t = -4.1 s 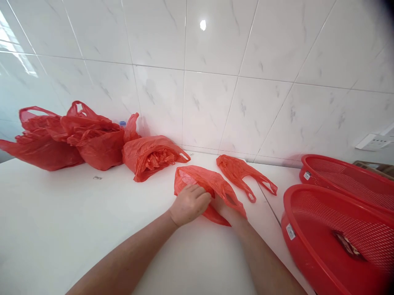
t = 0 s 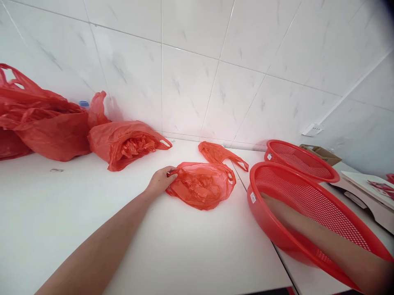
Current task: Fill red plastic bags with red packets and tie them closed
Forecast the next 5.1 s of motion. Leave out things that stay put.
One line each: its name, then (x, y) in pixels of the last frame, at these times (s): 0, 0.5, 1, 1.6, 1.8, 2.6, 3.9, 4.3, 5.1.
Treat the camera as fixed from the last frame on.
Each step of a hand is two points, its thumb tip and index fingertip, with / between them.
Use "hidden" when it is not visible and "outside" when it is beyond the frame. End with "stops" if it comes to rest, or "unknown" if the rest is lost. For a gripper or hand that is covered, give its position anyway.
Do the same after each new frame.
red plastic bag: (202, 186) (201, 185) (201, 184) (201, 184) (201, 184) (200, 184) (201, 184) (197, 176) (191, 173)
small bunch of red packets: hidden hidden (236, 183) (190, 173) stops
left hand: (177, 175)/(179, 172) (177, 175)/(178, 172) (176, 175)/(177, 168) (176, 175)/(177, 169) (176, 176)/(178, 170) (176, 176)/(178, 170) (179, 183)/(180, 168) (168, 178)/(175, 164) (161, 173)/(165, 158)

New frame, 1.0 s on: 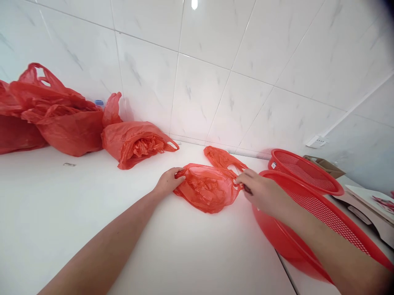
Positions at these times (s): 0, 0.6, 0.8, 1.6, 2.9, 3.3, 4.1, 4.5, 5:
red plastic bag: (207, 188) (207, 187) (208, 188) (207, 187) (207, 187) (204, 179) (198, 176) (209, 175) (212, 175)
small bunch of red packets: (247, 188) (201, 176) stops
left hand: (184, 177)/(184, 170) (183, 177)/(184, 171) (183, 178)/(185, 172) (183, 178)/(185, 172) (187, 184)/(187, 170) (175, 179)/(183, 166) (169, 174)/(174, 159) (171, 164)/(168, 160) (165, 158)/(169, 159)
right hand: (250, 187)/(242, 188) (258, 181)/(261, 184) (280, 217)/(289, 223) unknown

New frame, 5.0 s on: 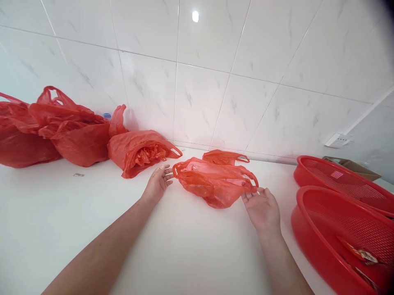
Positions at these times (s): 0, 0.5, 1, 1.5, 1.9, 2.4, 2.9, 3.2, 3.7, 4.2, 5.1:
red plastic bag: (214, 183) (214, 186) (217, 190) (213, 191) (219, 199) (215, 209) (213, 212) (209, 212) (213, 218) (206, 229) (210, 225)
left hand: (165, 166)/(170, 167) (185, 185)/(178, 169) (169, 168)/(169, 166) (189, 199)/(193, 186) (185, 176)/(192, 176) (191, 190)/(199, 185) (195, 187)/(200, 191) (193, 192)/(196, 187) (200, 196)/(202, 194) unknown
right hand: (265, 188)/(255, 188) (253, 187)/(249, 175) (252, 191)/(252, 192) (235, 196)/(236, 178) (254, 188)/(248, 181) (243, 202)/(240, 193) (250, 190)/(251, 198) (233, 195)/(234, 188) (254, 192)/(230, 196) (210, 205)/(207, 192) (222, 199)/(215, 196)

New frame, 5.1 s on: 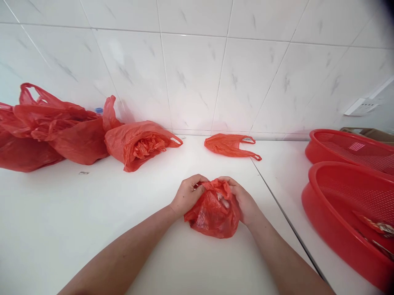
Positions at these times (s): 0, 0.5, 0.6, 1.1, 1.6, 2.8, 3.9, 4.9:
red plastic bag: (214, 211) (214, 215) (216, 216) (215, 196) (217, 183) (197, 182) (58, 188) (63, 187)
red plastic bag: (227, 146) (227, 146) (227, 146) (227, 146) (227, 146) (227, 146) (225, 148) (213, 161)
left hand: (207, 186)/(210, 187) (212, 187)/(207, 191) (213, 190)/(208, 194) (195, 182)/(196, 185) (183, 172)/(184, 175) (193, 181)/(197, 181) (102, 174)/(82, 165) (195, 178)/(192, 185)
right hand: (225, 185)/(218, 183) (222, 192)/(218, 184) (223, 192)/(218, 186) (242, 176)/(242, 172) (249, 177)/(251, 173) (217, 192)/(218, 176) (233, 165)/(232, 164) (216, 171)/(215, 177)

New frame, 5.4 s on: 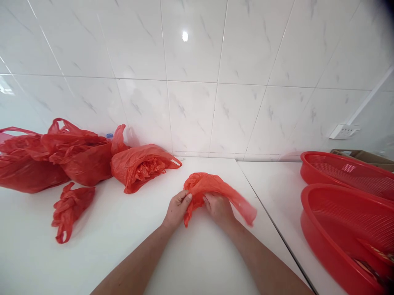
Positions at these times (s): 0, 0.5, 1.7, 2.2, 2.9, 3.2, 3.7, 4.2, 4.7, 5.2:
red plastic bag: (209, 188) (201, 190) (200, 193) (201, 193) (209, 207) (203, 204) (206, 200) stops
left hand: (192, 195)/(192, 202) (171, 185)/(173, 186) (188, 191)/(197, 194) (170, 181)/(179, 180) (182, 189)/(190, 185) (184, 192)/(188, 188) (185, 193)/(185, 184) (209, 219)/(205, 226) (208, 218)/(204, 208) (213, 229)/(212, 228)
right hand: (205, 198)/(202, 199) (216, 193)/(214, 198) (219, 184)/(217, 183) (214, 202)/(224, 209) (211, 203)/(215, 211) (217, 195)/(213, 195) (218, 199)/(217, 190) (212, 208)/(212, 191) stops

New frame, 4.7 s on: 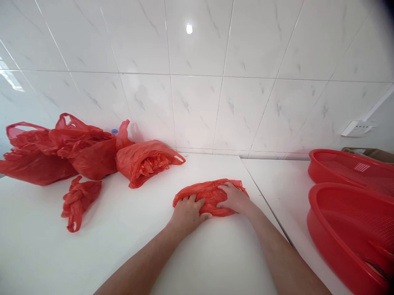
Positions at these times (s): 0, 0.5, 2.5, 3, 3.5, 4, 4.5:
red plastic colander basket: (355, 236) (355, 236) (369, 244) (352, 233) (353, 234) (349, 232) (348, 231)
small bunch of red packets: hidden hidden (333, 269) (333, 269) (307, 250) (294, 239) (303, 243)
left hand: (211, 215)/(207, 205) (216, 225)/(215, 224) (291, 248)/(283, 228) (290, 258)/(281, 234) (290, 259)/(281, 233) (287, 258)/(277, 229) (287, 254)/(278, 228)

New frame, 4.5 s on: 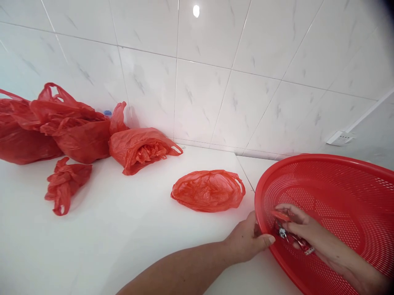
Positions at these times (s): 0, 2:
small bunch of red packets: (289, 233) (215, 193)

